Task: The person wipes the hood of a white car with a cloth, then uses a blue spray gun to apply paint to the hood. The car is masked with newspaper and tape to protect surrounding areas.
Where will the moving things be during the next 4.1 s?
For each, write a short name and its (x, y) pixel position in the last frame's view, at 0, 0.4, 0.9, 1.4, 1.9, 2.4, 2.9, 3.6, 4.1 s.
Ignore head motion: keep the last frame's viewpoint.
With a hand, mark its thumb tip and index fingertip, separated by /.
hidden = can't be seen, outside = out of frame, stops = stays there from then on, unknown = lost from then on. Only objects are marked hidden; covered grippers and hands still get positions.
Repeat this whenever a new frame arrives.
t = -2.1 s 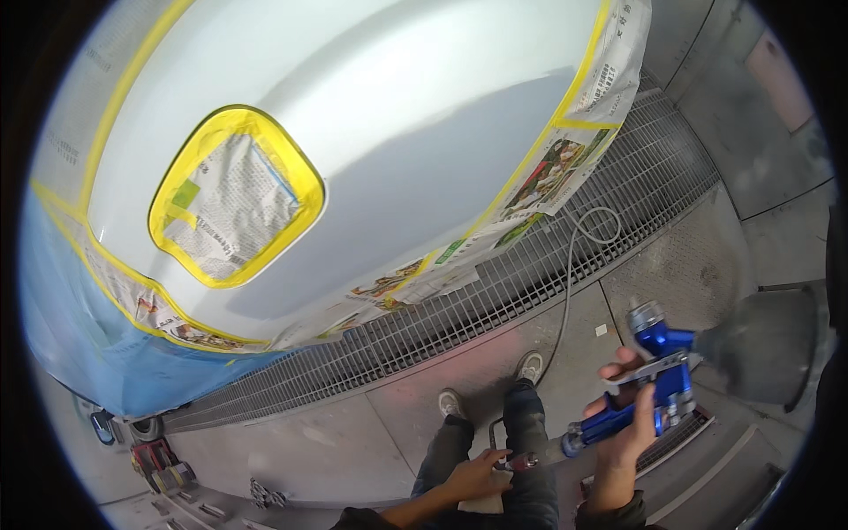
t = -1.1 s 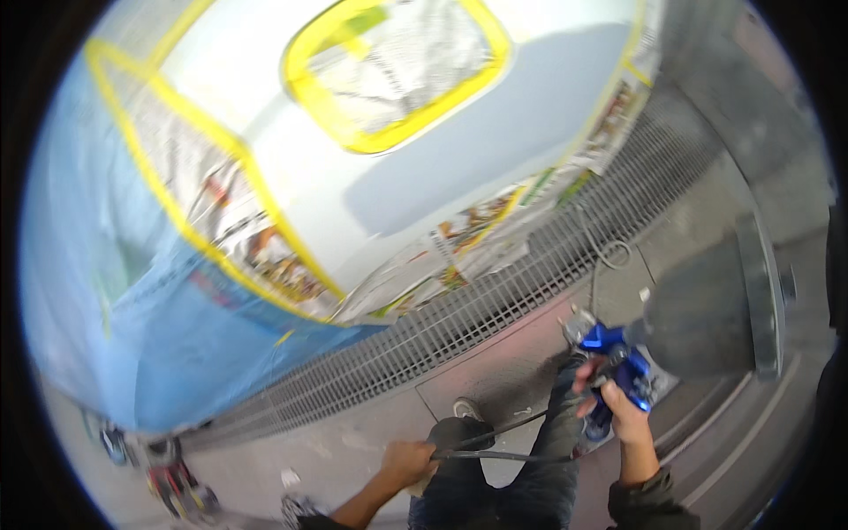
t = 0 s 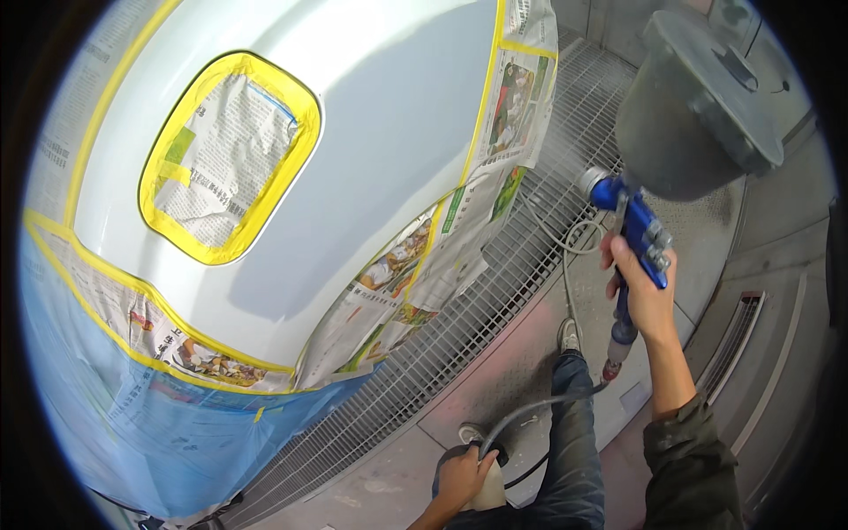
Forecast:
blue spray gun with gray cup: (629, 208) (616, 241) (502, 351) (498, 306) (656, 91) (467, 314) (467, 267) (712, 155) (716, 158)
gray air hose: (537, 404) (558, 416) (538, 442) (546, 434) (597, 357) (555, 432) (575, 416) (609, 182) (609, 182)
beige wiping cloth: (490, 490) (494, 499) (480, 509) (488, 509) (549, 462) (491, 512) (511, 503) (581, 193) (553, 122)
left hand: (497, 455)/(475, 463) (510, 466)/(488, 471) (497, 476)/(477, 482) (506, 473)/(485, 477) (559, 425)/(533, 432) (502, 476)/(485, 479) (524, 465)/(504, 470) (550, 122)/(553, 167) (493, 73)/(521, 112)
right hand: (613, 243)/(606, 239) (606, 279)/(593, 258) (505, 394)/(509, 376) (498, 351)/(508, 346) (647, 128)/(646, 141) (470, 371)/(483, 356) (474, 339)/(445, 261) (713, 177)/(699, 176) (723, 177)/(707, 184)

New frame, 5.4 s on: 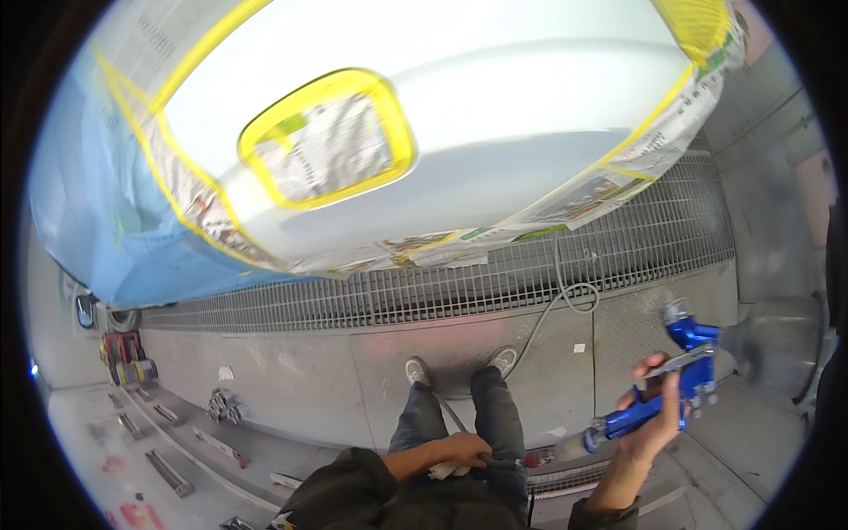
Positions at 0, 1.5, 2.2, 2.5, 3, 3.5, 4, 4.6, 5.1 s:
blue spray gun with gray cup: (697, 351) (451, 351) (648, 287) (573, 271) (766, 238) (719, 306) (656, 392) outside (354, 491)
gray air hose: (497, 462) (435, 456) (488, 442) (490, 442) (543, 419) (512, 434) (459, 454) (418, 448) (432, 406)
beige wiping cloth: (448, 469) (367, 460) (410, 462) (412, 461) (448, 458) (417, 452) (372, 436) (331, 418) (338, 440)
left hand: (476, 461)/(483, 454) (387, 434)/(379, 437) (428, 432)/(419, 432) (428, 430)/(419, 431) (469, 424)/(455, 423) (440, 423)/(429, 419) (391, 423)/(393, 418) (348, 398)/(348, 393) (326, 415)/(326, 419)
right hand: (678, 375)/(668, 358) (418, 400)/(438, 366) (613, 338)/(611, 331) (550, 343)/(547, 313) (748, 266)/(741, 263) (702, 335)/(694, 313) (636, 422)/(628, 393) outside/(393, 526) (345, 514)/(351, 475)

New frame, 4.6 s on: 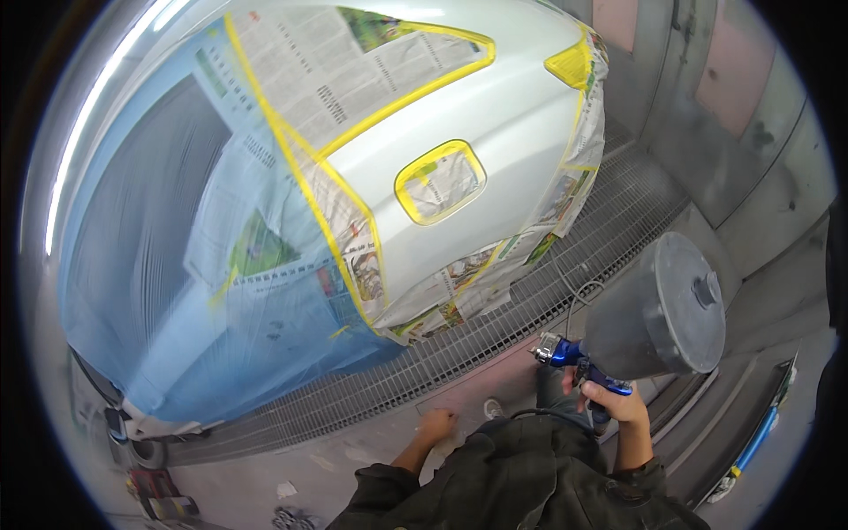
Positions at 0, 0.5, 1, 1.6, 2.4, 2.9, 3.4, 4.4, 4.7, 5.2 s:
blue spray gun with gray cup: (583, 363) (538, 349) (654, 247) (563, 302) (567, 300) (564, 306) (587, 304) (580, 302) (572, 309) (575, 310)
gray air hose: (537, 411) (548, 350) stops
beige wiping cloth: (444, 444) (449, 477) (465, 442) (469, 461) (448, 451) (462, 464) (462, 463) (469, 469) stops
left hand: (455, 416)/(451, 416) (432, 456)/(431, 464) (447, 440)/(447, 451) (443, 463)/(442, 466) (423, 445)/(425, 447) (439, 459)/(437, 464) (439, 455)/(438, 456) (447, 467)/(441, 457) stops
right hand: (584, 382)/(575, 358) (542, 375)/(527, 354) (653, 264)/(641, 261) (562, 327)/(558, 316) (563, 325)/(560, 317) (563, 329)/(559, 320) (586, 325)/(582, 320) (579, 323)/(576, 319) (574, 329)/(570, 324) (576, 332)/(572, 327)

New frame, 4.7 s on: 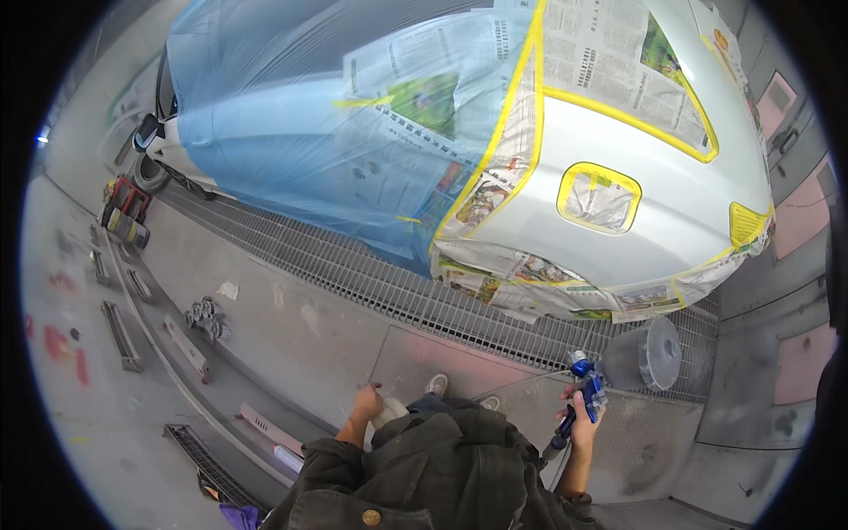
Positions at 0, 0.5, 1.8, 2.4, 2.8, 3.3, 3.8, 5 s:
blue spray gun with gray cup: (590, 378) (591, 380) (661, 404) (671, 406) (659, 404) (663, 413) (661, 404) (691, 349)
gray air hose: (514, 384) (514, 384) (514, 384) (514, 384) (514, 384) (514, 384) (514, 384) (473, 412)
beige wiping cloth: (391, 412) (390, 413) (383, 401) (366, 398) (370, 394) (372, 396) (377, 393) (448, 406)
left hand: (376, 397)/(379, 386) (377, 395)/(380, 386) (387, 378)/(384, 379) (369, 377)/(366, 378) (377, 372)/(371, 373) (382, 375)/(377, 375) (389, 370)/(384, 369) (472, 401)/(482, 390)
right hand: (578, 392)/(577, 386) (577, 396)/(576, 389) (645, 411)/(646, 402) (658, 409)/(658, 402) (646, 409)/(646, 400) (652, 416)/(651, 410) (649, 408)/(648, 401) (673, 356)/(666, 343)

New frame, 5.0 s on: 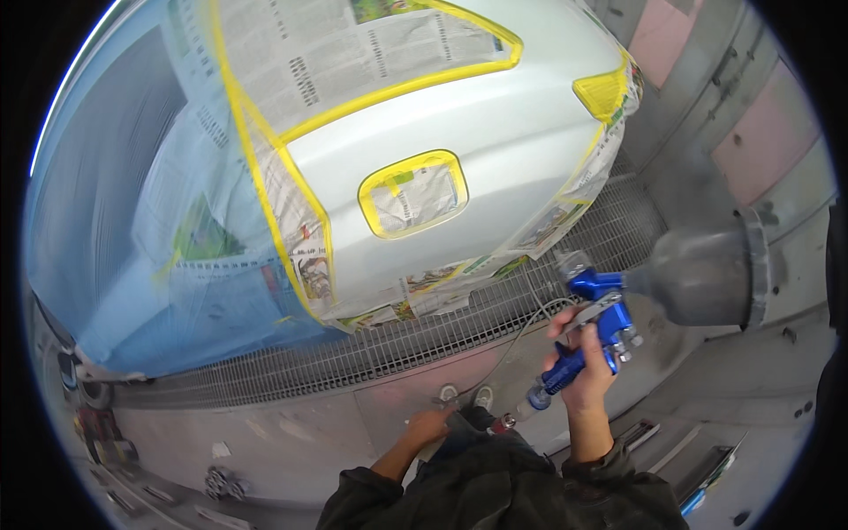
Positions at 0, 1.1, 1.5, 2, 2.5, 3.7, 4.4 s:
blue spray gun with gray cup: (610, 299) (635, 329) (542, 376) (506, 385) (480, 380) (392, 370) (393, 378)
gray air hose: (470, 417) (465, 419) (442, 440) (390, 432) (385, 418) (272, 418) (278, 414)
beige wiping cloth: (432, 447) (373, 476) (353, 484) (311, 467) (316, 462) (273, 457) (272, 457)
left hand: (449, 429)/(452, 413) (407, 462)/(398, 462) (366, 462)/(357, 463) (324, 448)/(314, 448) (326, 442)/(318, 441) (264, 435)/(269, 445) (267, 435)/(271, 444)
right hand: (589, 325)/(575, 308) (627, 347)/(623, 340) (535, 397)/(527, 385) (493, 402)/(496, 386) (465, 395)/(476, 369) (378, 380)/(374, 368) (379, 388)/(378, 380)

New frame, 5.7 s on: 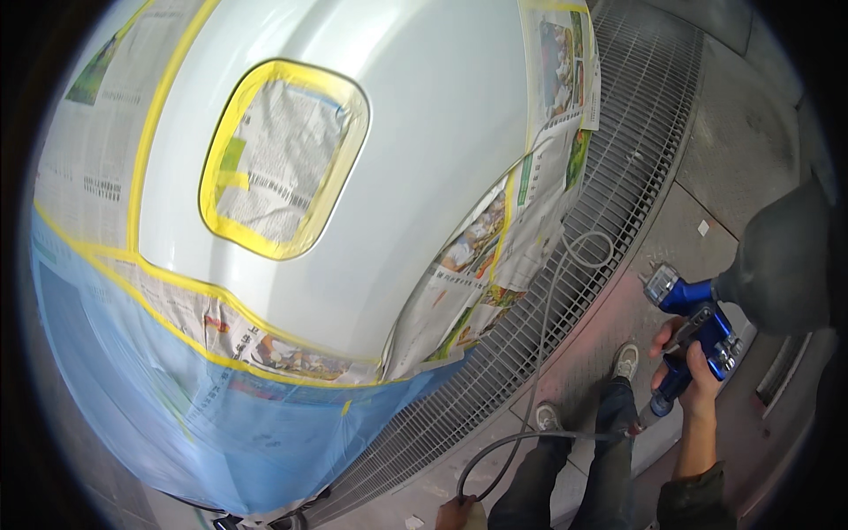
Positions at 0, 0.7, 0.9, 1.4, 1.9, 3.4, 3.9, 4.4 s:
blue spray gun with gray cup: (704, 309) (734, 243) (743, 212) (698, 196) (686, 140) (681, 72) (573, 278) (528, 236)
gray air hose: (523, 436) (563, 414) (575, 405) (578, 385) (596, 351) (611, 328) (585, 393) (581, 392)
beige wiping cloth: (474, 517) (511, 501) (519, 501) (521, 500) (546, 480) (564, 461) (532, 489) (528, 488)
left hand: (472, 492)/(468, 492) (505, 476)/(501, 475) (511, 475)/(506, 473) (516, 472)/(509, 472) (544, 447)/(536, 449) (557, 429)/(548, 434) (522, 459)/(516, 462) (514, 465)/(507, 463)
right hand: (697, 344)/(672, 322) (747, 268)/(711, 256) (747, 240)/(721, 230) (698, 225)/(679, 220) (681, 167)/(673, 139) (676, 101)/(681, 118) (564, 341)/(557, 270) (539, 297)/(568, 311)

